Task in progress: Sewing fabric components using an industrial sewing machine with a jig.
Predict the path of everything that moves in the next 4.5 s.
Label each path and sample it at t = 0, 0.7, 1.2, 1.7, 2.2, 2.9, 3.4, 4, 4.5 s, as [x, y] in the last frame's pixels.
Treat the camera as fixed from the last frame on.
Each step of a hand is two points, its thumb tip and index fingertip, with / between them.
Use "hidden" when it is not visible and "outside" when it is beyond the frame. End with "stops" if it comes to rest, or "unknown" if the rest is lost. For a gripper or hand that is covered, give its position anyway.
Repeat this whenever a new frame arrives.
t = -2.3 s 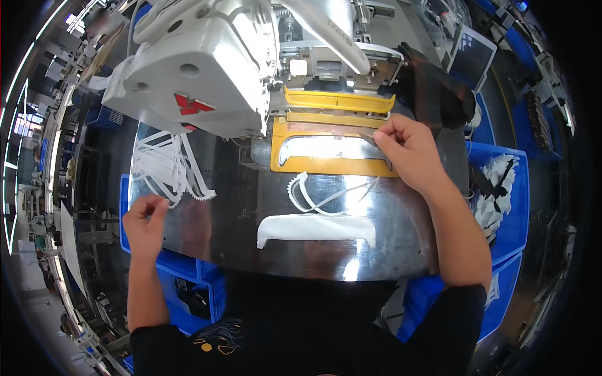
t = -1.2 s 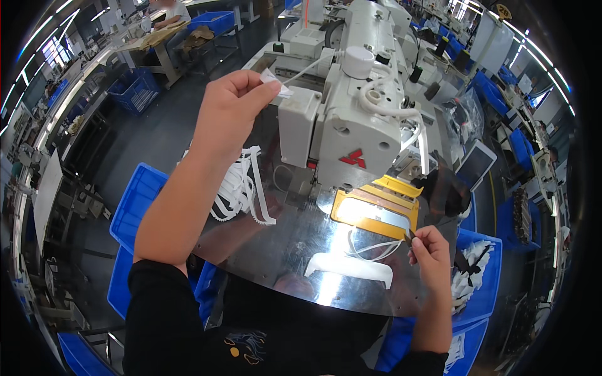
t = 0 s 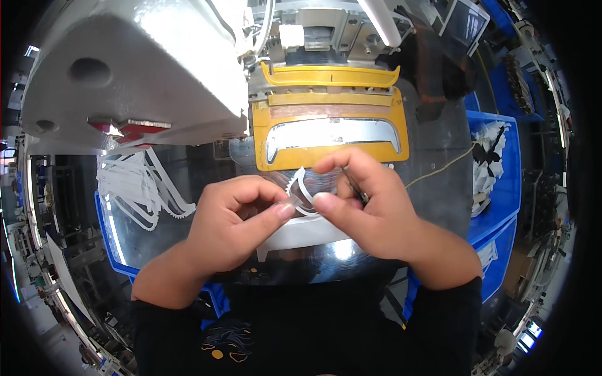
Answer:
grey thread snips: [355, 186] [322, 211] [319, 206] [330, 178] [350, 195] [375, 168] [375, 146] [355, 129] [351, 109]
small fabric label: [299, 202] [292, 203] [296, 201] hidden hidden [334, 169] [338, 157] [327, 140] hidden
left hand: [291, 218]/[291, 210] [288, 217]/[292, 210] [289, 217]/[292, 210] [16, 152]/[17, 108] [23, 128]/[16, 113] [321, 179]/[321, 174] [326, 167]/[328, 163] [319, 147]/[323, 144] [327, 177]/[327, 162]
right hand: [314, 210]/[315, 194] [306, 224]/[291, 199] [306, 220]/[293, 200] [329, 193]/[316, 171] [318, 208]/[304, 177] [335, 184]/[335, 173] [349, 155]/[353, 159] [335, 144]/[339, 145] [341, 120]/[350, 124]

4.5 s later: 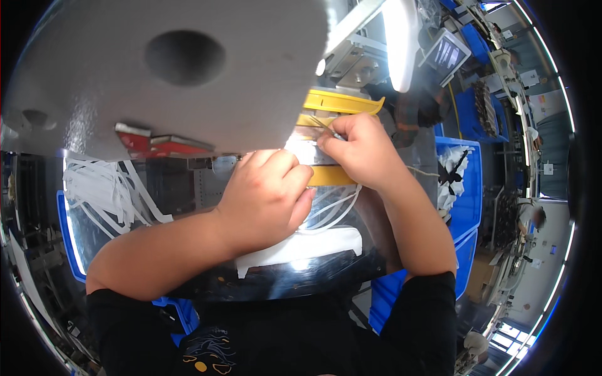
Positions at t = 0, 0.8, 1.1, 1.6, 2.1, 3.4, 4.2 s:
grey thread snips: [329, 130] [343, 123] [358, 126] [348, 146] [350, 146] [361, 131] [351, 138]
left hand: [305, 195]/[305, 180] [310, 197]/[309, 167] [313, 197]/[314, 152] [301, 200]/[301, 151] [298, 203]/[300, 152] [302, 204]/[304, 155] [296, 203]/[303, 152]
right hand: [320, 140]/[326, 144] [328, 142]/[350, 142] [337, 142]/[356, 143] [337, 150]/[344, 138] [339, 150]/[343, 136] [342, 133]/[341, 135] [330, 143]/[335, 150]

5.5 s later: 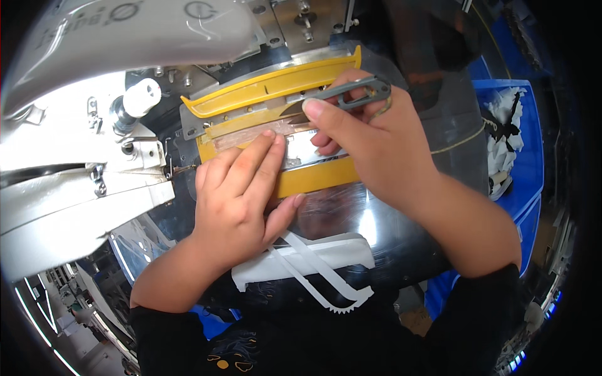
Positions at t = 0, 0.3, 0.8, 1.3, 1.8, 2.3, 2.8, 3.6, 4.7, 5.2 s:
grey thread snips: [339, 99] [387, 85] [522, 157] [488, 199] hidden hidden hidden hidden hidden hidden
white notched outline strip: [320, 274] [320, 274] [320, 274] [300, 245] [309, 235] [312, 239] [286, 204] [291, 167] [291, 155] [299, 150]
left hand: [285, 198]/[278, 143] [222, 221]/[219, 203] [112, 234]/[107, 224] [240, 210]/[253, 195] [246, 207]/[265, 192] [258, 213]/[263, 204] [253, 223]/[245, 214] [245, 198]/[225, 198] [305, 229]/[287, 177] [316, 225]/[299, 165]
right hand: [308, 108]/[316, 113] [355, 103]/[371, 100] [513, 166]/[519, 167] [476, 214]/[478, 218] [401, 232]/[410, 233] [391, 265]/[403, 258] [391, 207]/[360, 154] [350, 158]/[362, 155] [338, 148]/[367, 143] [368, 145]/[396, 122]

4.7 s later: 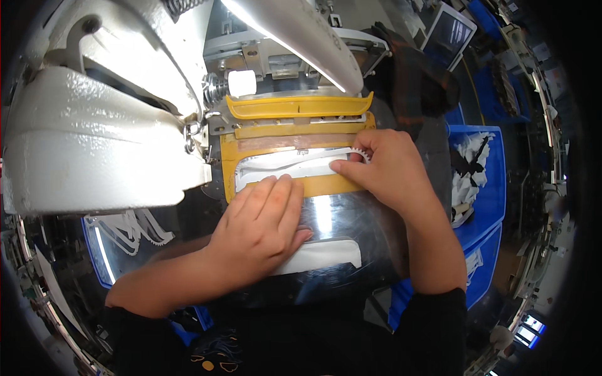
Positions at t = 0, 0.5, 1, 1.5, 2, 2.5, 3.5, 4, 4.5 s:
white notched outline strip: [299, 165] [303, 164] [300, 163] [299, 164] [298, 165] [295, 164] [285, 165] [285, 165] hidden
white fabric flap piece: [310, 256] [310, 256] [310, 256] [310, 256] [310, 256] [310, 256] [304, 255] [297, 247] [300, 171]
left hand: [298, 233]/[293, 183] [310, 230]/[304, 175] [309, 230]/[302, 175] [312, 233]/[302, 176] [315, 232]/[303, 175] [314, 230]/[303, 174] [263, 256]/[254, 253] [258, 245]/[254, 241] [239, 213]/[246, 189]
right hand: [337, 165]/[358, 165] [359, 167]/[383, 152] [366, 176]/[381, 157] [330, 191]/[327, 182] [326, 194]/[321, 172] [325, 176]/[313, 154] [327, 188]/[324, 175] [321, 256]/[311, 234] [352, 173]/[360, 182]

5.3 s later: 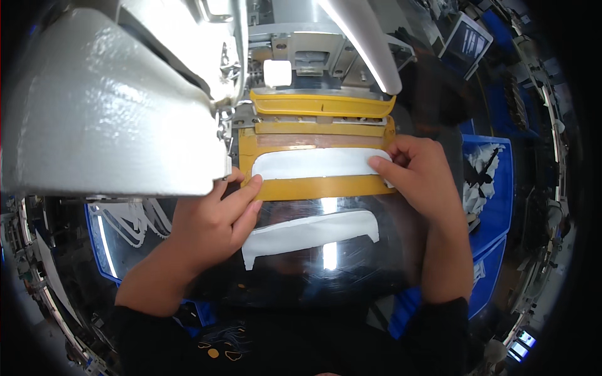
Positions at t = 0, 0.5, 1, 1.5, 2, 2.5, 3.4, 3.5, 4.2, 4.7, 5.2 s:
dark plaid fabric piece: hidden hidden hidden hidden hidden [419, 98] [341, 204] [338, 196] [304, 167] [302, 162] [307, 162]
left hand: [250, 208]/[256, 183] [245, 209]/[251, 183] [243, 209]/[251, 182] [258, 211]/[259, 177] [262, 223]/[260, 194] [268, 225]/[266, 200] [254, 212]/[251, 192] [250, 209]/[247, 190] [252, 202]/[257, 178] [252, 193]/[257, 181] [258, 207]/[261, 185]
right hand: [373, 159]/[384, 165] [369, 160]/[388, 170] [368, 163]/[396, 173] [377, 182]/[375, 174] [419, 105]/[435, 99] [420, 93]/[428, 97] [355, 186]/[350, 178] [342, 183]/[338, 175] [333, 153]/[330, 150] [329, 151]/[328, 148] [322, 153]/[333, 142]

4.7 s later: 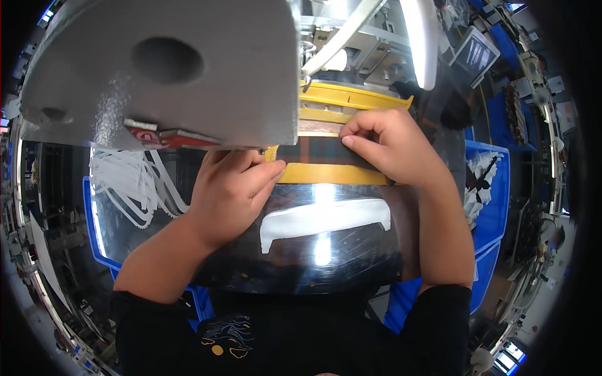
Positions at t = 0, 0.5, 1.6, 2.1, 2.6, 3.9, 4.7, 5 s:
dark plaid fabric piece: [325, 150] [330, 151] [342, 154] [343, 154] [335, 152] hidden hidden hidden
yellow hinged sewing jig: [334, 134] [334, 134] [334, 134] [334, 134] [334, 134] [283, 151] [281, 145] [278, 144]
left hand: [273, 177]/[280, 166] [278, 191]/[283, 170] [292, 220]/[282, 158] [290, 220]/[279, 159] [271, 204]/[268, 169] [290, 205]/[282, 170] [290, 200]/[278, 172] [289, 200]/[276, 173]
right hand: [349, 143]/[348, 140] [343, 144]/[353, 135] [382, 157]/[400, 166] [411, 183]/[404, 171] [408, 202]/[399, 178] [362, 193]/[356, 172] [360, 194]/[351, 171] [355, 195]/[342, 174]

